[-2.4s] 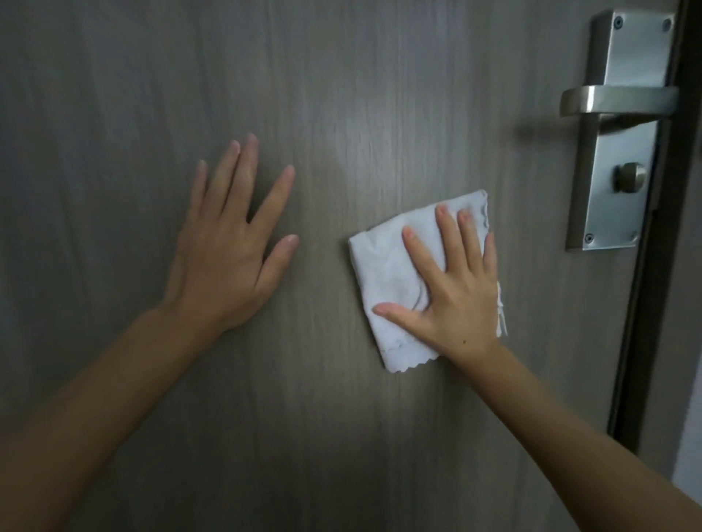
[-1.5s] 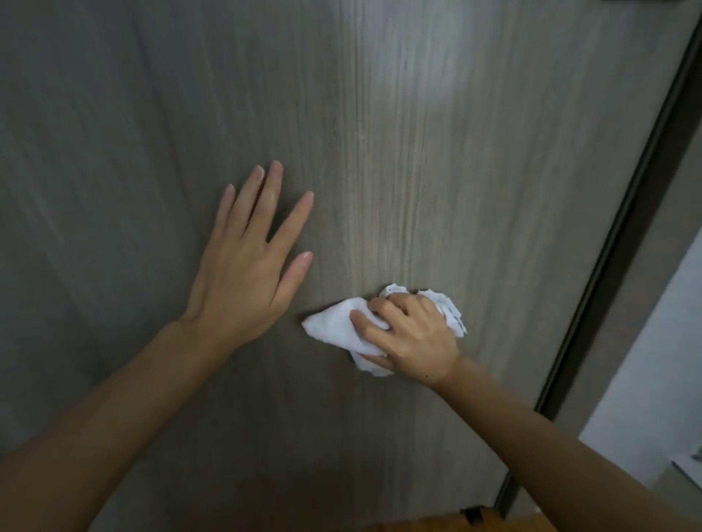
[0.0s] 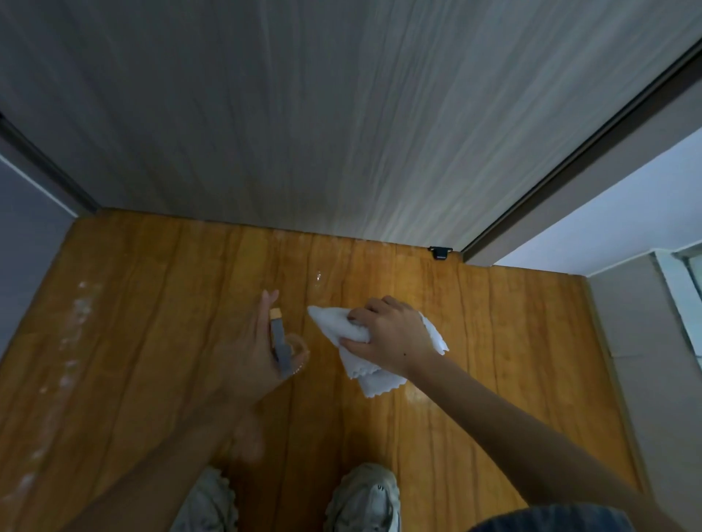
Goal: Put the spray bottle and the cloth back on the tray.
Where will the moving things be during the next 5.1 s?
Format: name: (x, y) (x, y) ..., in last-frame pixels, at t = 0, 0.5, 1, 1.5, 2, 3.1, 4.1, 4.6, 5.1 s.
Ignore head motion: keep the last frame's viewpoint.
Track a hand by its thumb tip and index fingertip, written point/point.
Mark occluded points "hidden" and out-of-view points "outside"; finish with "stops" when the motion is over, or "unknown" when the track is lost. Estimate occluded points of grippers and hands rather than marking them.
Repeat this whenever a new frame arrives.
white cloth: (375, 346) (418, 315) hidden hidden hidden hidden hidden hidden hidden
spray bottle with grey and orange nozzle: (287, 349) (308, 310) hidden hidden hidden hidden hidden hidden hidden
left hand: (310, 352)/(267, 291) (326, 297)/(306, 269) unknown
right hand: (342, 336)/(352, 321) (383, 295)/(393, 288) unknown

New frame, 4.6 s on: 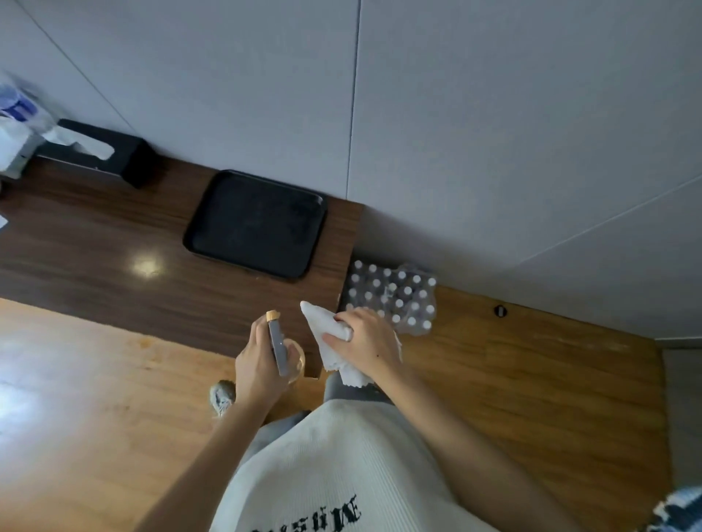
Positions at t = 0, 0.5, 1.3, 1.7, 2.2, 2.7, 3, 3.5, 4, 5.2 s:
white cloth: (344, 346) (196, 350) (225, 248) (247, 224) (248, 220) (238, 201) (242, 197) (259, 211) (287, 215) (285, 218)
spray bottle with grey and orange nozzle: (284, 353) (143, 344) (173, 220) (215, 173) (234, 177) stops
left hand: (292, 346)/(273, 318) (137, 341)/(130, 311) (169, 208)/(161, 184) (214, 159)/(207, 140) (240, 172)/(224, 145) (237, 182)/(243, 183) (246, 180)/(255, 178) (249, 186)/(250, 191) (270, 216)/(268, 195) (257, 226)/(257, 224)
right hand: (324, 330)/(334, 320) (175, 331)/(200, 318) (211, 230)/(231, 228) (238, 208)/(258, 207) (241, 208)/(258, 208) (230, 195)/(255, 190) (257, 187)/(287, 185) (273, 211)/(282, 209) (300, 223)/(317, 209) (304, 246)/(299, 231)

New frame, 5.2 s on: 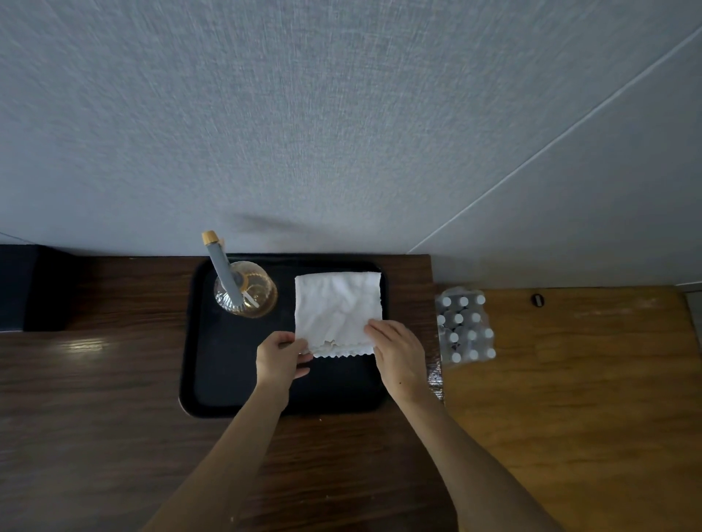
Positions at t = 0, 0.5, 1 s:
left hand: (300, 341)/(300, 338) (306, 332)/(285, 315) (308, 316)/(302, 300)
right hand: (377, 348)/(367, 330) (354, 340)/(356, 310) (365, 292)/(366, 280)

